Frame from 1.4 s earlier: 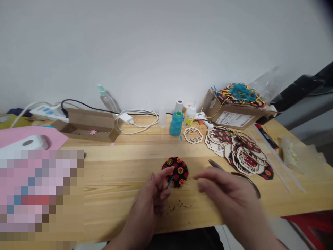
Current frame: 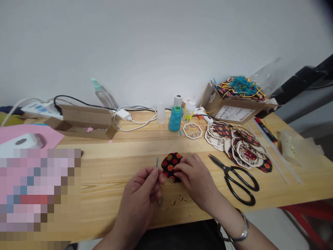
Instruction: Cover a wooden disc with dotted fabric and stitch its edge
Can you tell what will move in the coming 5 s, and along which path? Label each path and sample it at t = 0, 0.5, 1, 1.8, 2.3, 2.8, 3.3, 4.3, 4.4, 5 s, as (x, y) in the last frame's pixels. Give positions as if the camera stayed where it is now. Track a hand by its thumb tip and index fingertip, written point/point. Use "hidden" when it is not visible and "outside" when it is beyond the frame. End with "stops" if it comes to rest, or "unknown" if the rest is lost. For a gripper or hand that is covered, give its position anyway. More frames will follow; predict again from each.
teal cord: (157, 167) (157, 166) (162, 168) (167, 169) (167, 169) (168, 169) (173, 174) (175, 175) stops
left hand: (161, 169)/(162, 173) (161, 169)/(163, 172) (166, 171)/(169, 176) (171, 172)/(175, 175) (170, 171)/(177, 171) (171, 171)/(176, 171) (175, 176)/(180, 190) (176, 178)/(179, 192) (177, 178)/(179, 192) (177, 179)/(180, 197)
right hand: (178, 171)/(174, 172) (177, 167)/(177, 173) (181, 164)/(180, 170) (178, 180)/(174, 186) (176, 182)/(173, 189) (179, 181)/(174, 183) (173, 176)/(174, 177) (184, 164)/(176, 171) (180, 169)/(175, 174) (176, 175)/(176, 180)

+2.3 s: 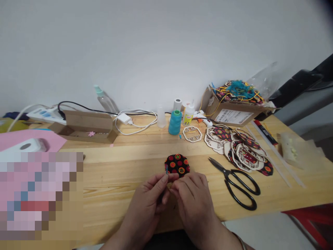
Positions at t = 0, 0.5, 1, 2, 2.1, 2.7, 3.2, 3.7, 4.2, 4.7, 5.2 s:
teal cord: (167, 172) (168, 172) (173, 178) (175, 179) (175, 179) (175, 182) (176, 182) (177, 179) (175, 176) (171, 173) (172, 174)
left hand: (170, 175)/(176, 175) (170, 174)/(176, 175) (175, 180)/(180, 194) (176, 182)/(179, 195) (176, 181)/(179, 196) (177, 183)/(180, 201) (177, 183)/(180, 200) (178, 183)/(180, 200) (176, 179)/(178, 192) (172, 177)/(174, 188) (173, 179)/(173, 193)
right hand: (176, 186)/(173, 193) (178, 184)/(174, 186) (172, 180)/(174, 180) (183, 168)/(176, 175) (180, 173)/(175, 178) (176, 179)/(176, 184) (177, 178)/(176, 184) (179, 175)/(174, 178) (191, 162)/(181, 170) (187, 167)/(186, 170) (176, 178)/(174, 177)

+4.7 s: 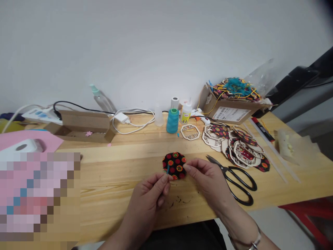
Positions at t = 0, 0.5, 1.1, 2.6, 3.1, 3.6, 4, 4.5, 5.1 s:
teal cord: (168, 172) (169, 172) (164, 165) (142, 162) (148, 160) (161, 165) (162, 164) (161, 164) (149, 158)
left hand: (169, 175)/(171, 186) (170, 177)/(170, 191) (166, 167)/(169, 173) (146, 166)/(149, 172) (152, 165)/(155, 170) (165, 169)/(167, 179) (165, 168)/(168, 174) (163, 168)/(166, 173) (154, 163)/(156, 165)
right hand: (184, 165)/(183, 168) (173, 176)/(171, 175) (176, 169)/(169, 154) (187, 57)/(182, 63) (207, 162)/(195, 161) (168, 182)/(160, 165) (174, 180)/(173, 187) (176, 185)/(177, 192) (193, 167)/(192, 174)

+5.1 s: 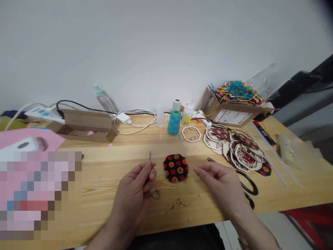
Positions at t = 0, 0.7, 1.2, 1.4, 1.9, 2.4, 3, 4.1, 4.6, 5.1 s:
teal cord: (150, 160) (167, 170) (165, 168) (165, 168) (165, 169) (167, 170) (166, 169) (174, 175) (184, 183) (180, 171)
left hand: (156, 165)/(157, 166) (168, 172)/(177, 175) (166, 172)/(175, 174) (166, 173)/(175, 176) (168, 173)/(174, 176) (169, 173)/(174, 175) (168, 173)/(175, 175) (173, 180)/(178, 184) (179, 187)/(185, 196) (169, 184)/(172, 193)
right hand: (195, 170)/(193, 176) (176, 186)/(173, 193) (174, 190)/(170, 197) (174, 191)/(170, 199) (175, 192)/(171, 200) (175, 192)/(172, 199) (176, 193)/(176, 203) (180, 181)/(177, 176) (191, 172)/(191, 178) (202, 165)/(202, 173)

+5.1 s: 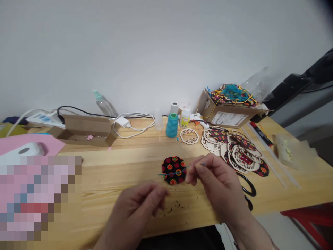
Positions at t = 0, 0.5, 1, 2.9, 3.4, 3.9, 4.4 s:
black scissors: (245, 186) (245, 186) (245, 186) (245, 186) (245, 186) (245, 186) (230, 179)
teal cord: (176, 173) (172, 195) (165, 199) (173, 184) (173, 182) (172, 177) (171, 178)
left hand: (166, 186)/(169, 195) (174, 190)/(180, 200) (167, 181)/(170, 186) (172, 184)/(177, 190) (171, 183)/(177, 188) (171, 177)/(177, 183) (170, 177)/(174, 183)
right hand: (197, 166)/(197, 174) (171, 240)/outside outside unknown

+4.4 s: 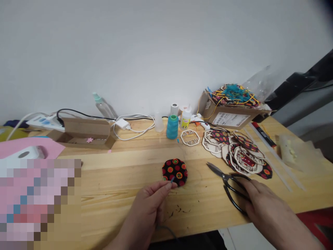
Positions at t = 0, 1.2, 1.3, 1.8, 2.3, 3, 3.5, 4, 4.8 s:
black scissors: (232, 183) (194, 215) (194, 214) (194, 213) (194, 215) (232, 190) (236, 186) stops
teal cord: (172, 182) (171, 190) (171, 190) (170, 189) (168, 187) (157, 189) (164, 193) (171, 191) (174, 194)
left hand: (170, 182)/(175, 187) (171, 192)/(177, 194) (172, 192)/(178, 193) (171, 191)/(178, 190) (169, 188)/(173, 187) (145, 173)/(167, 177) (149, 176)/(173, 175) (154, 185)/(174, 181) (175, 196)/(181, 207)
right hand: (248, 197)/(237, 181) (191, 236)/(187, 230) (191, 234)/(187, 231) (190, 232)/(187, 230) (188, 224)/(189, 235) (234, 198)/(237, 197) (182, 198)/(180, 194) (164, 200)/(169, 203) (177, 186)/(177, 192)

